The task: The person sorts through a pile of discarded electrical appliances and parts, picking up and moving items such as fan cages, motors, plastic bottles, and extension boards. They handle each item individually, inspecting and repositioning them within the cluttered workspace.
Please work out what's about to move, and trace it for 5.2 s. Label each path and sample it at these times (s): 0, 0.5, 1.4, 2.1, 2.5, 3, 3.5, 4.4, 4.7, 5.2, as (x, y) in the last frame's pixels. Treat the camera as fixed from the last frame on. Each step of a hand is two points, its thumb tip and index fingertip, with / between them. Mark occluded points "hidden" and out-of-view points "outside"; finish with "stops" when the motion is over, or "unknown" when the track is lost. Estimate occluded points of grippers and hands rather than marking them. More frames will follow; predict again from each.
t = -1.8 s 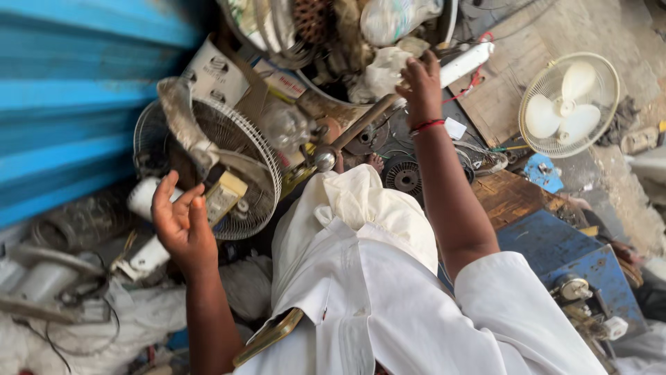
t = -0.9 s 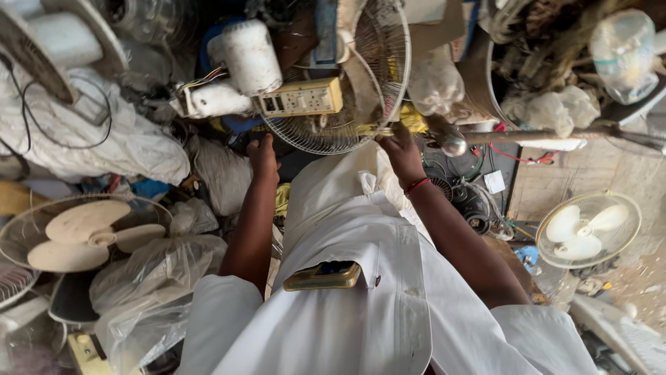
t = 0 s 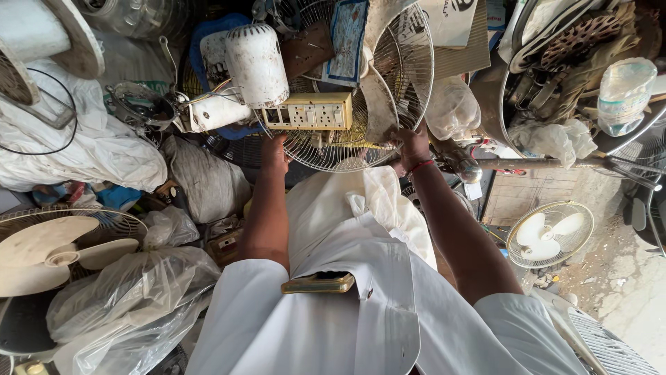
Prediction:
white wire fan cage with scrap parts: (343, 83) (346, 82) (385, 96) (501, 113) (586, 107) (586, 90) (574, 91) (566, 95) (570, 93) (563, 75)
white cylindrical motor cover: (256, 66) (255, 65) (266, 48) (459, 19) (622, 5) (590, 20) (607, 20) (580, 22) (576, 20) (572, 25)
dirty three-blade fan propeller: (367, 63) (371, 63) (415, 71) (579, 127) (652, 130) (633, 114) (606, 111) (597, 110) (600, 100) (602, 84)
left hand: (288, 124)/(281, 116) (282, 118)/(274, 104) (282, 121)/(273, 105) (374, 116)/(371, 94) (474, 85)/(482, 57) (476, 75)/(460, 48) (583, 50)/outside (587, 45)/outside (580, 26)/outside (369, 140)/(356, 117)
right hand: (392, 120)/(401, 94) (398, 127)/(408, 93) (421, 166)/(437, 133) (512, 206)/(529, 179) (566, 191)/(586, 168) (571, 170)/(581, 158) (575, 165)/(581, 156) (571, 164)/(576, 156) (606, 156)/(603, 149) (630, 143)/(623, 145)

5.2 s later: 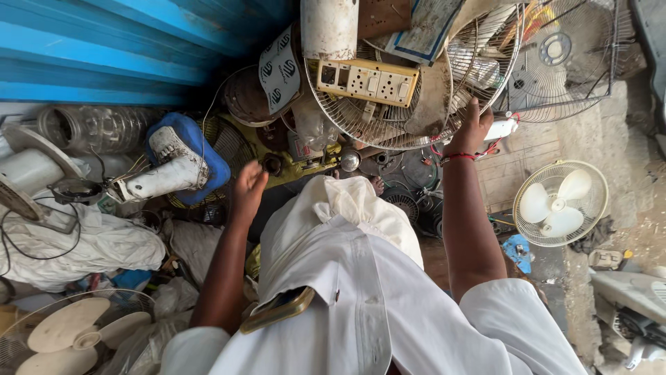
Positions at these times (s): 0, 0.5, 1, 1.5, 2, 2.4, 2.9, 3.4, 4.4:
white wire fan cage with scrap parts: (411, 54) (412, 61) (428, 49) (408, 72) (396, 73) (397, 74) (402, 90) (408, 82) (408, 82)
white cylindrical motor cover: (330, 23) (341, 28) (341, 21) (341, 36) (348, 9) (350, 12) hidden hidden hidden
dirty three-blade fan propeller: (445, 47) (461, 54) (460, 66) (459, 79) (444, 87) (438, 82) (426, 105) (441, 87) (441, 87)
clear plastic bottle with red cap: (315, 123) (315, 123) (315, 123) (315, 123) (315, 123) (315, 123) (315, 123) (323, 128) (276, 156)
left hand: (268, 167)/(259, 152) (256, 197)/(246, 189) (215, 202)/(214, 198) (273, 147)/(285, 141) (326, 95)/(313, 65) (320, 75)/(318, 50) (317, 72)/(304, 49) (329, 89)/(304, 83) (266, 206)/(259, 166)
right hand: (484, 83)/(498, 86) (466, 101)/(481, 97) (452, 95)/(441, 99) (443, 135)/(434, 141) (422, 145)/(415, 141) (406, 133)/(394, 140) (425, 128)/(415, 136) (411, 172)/(406, 172) (364, 186)/(362, 177)

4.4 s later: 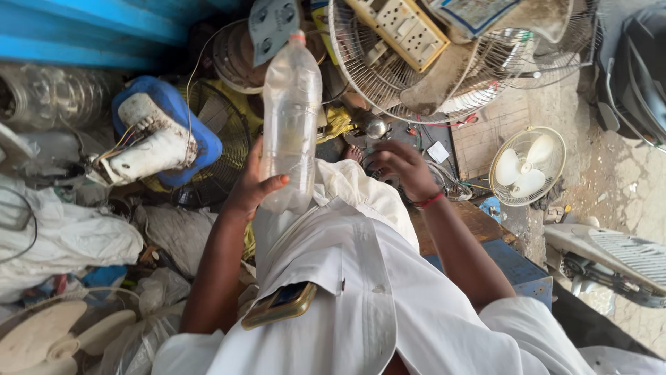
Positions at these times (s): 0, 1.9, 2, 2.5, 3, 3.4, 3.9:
white wire fan cage with scrap parts: (432, 42) (433, 19) (428, 23) stops
clear plastic bottle with red cap: (290, 125) outside outside outside outside outside (321, 84)
left hand: (284, 180)/(265, 138) (362, 75)/(357, 70) (364, 80)/(359, 76) (291, 166)/(292, 165) (242, 187)/(239, 185) (234, 185)/(231, 182) (237, 166)/(242, 162)
right hand: (384, 154)/(377, 146) outside outside outside outside outside (359, 155)/(363, 112)

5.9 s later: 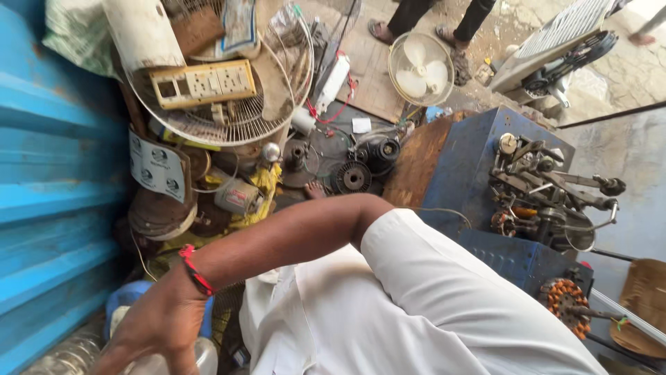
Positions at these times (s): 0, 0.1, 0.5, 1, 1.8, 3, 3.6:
clear plastic bottle with red cap: (172, 359) (155, 349) (194, 253) (224, 217) (243, 210) (244, 194) (273, 200)
blue and white table fan base: (125, 307) (125, 307) (157, 329) (156, 325) (138, 334) outside outside
right hand: outside (201, 360)/(92, 362) (277, 235)/(227, 194) (294, 216)/(261, 174) (306, 209)/(278, 173) (298, 197)/(278, 164) (321, 206)/(302, 173)

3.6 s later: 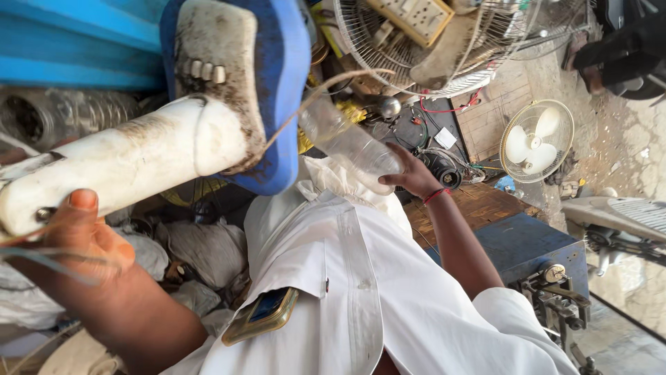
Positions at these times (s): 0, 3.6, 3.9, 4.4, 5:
clear plastic bottle with red cap: (349, 141) (413, 83) (352, 87) (279, 99) (224, 94)
blue and white table fan base: (213, 125) (273, 52) hidden outside (64, 183)
left hand: (94, 198)/(30, 167) (151, 3)/outside (49, 206)/outside (113, 237)/(59, 261) (142, 158)/(95, 173)
right hand: (381, 181)/(388, 141) (452, 146)/(464, 98) (395, 135)/(403, 90) (304, 130)/(310, 93) (255, 122)/(258, 89)

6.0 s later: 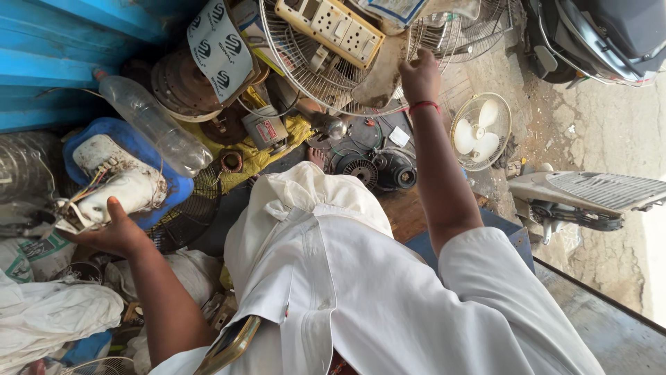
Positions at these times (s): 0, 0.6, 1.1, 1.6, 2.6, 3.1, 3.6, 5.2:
dirty three-blade fan propeller: (401, 36) (423, 6) (490, 16) (299, 56) (161, 60) (162, 13) (149, 16) hidden
blue and white table fan base: (127, 179) (127, 183) (128, 184) (120, 187) (112, 184) (108, 184) (106, 184) (222, 150)
left hand: (107, 193)/(47, 216) (91, 208)/(59, 229) (93, 201)/(47, 234) (109, 196)/(72, 220) (113, 196)/(71, 221) (116, 198)/(73, 222) (113, 198)/(72, 226) (63, 154)/outside
right hand: (401, 57)/(419, 46) (434, 40)/(434, 40) (503, 65)/(506, 62) (369, 75)/(370, 72) (204, 43)/(207, 48) outside outside (337, 115)/(306, 87)

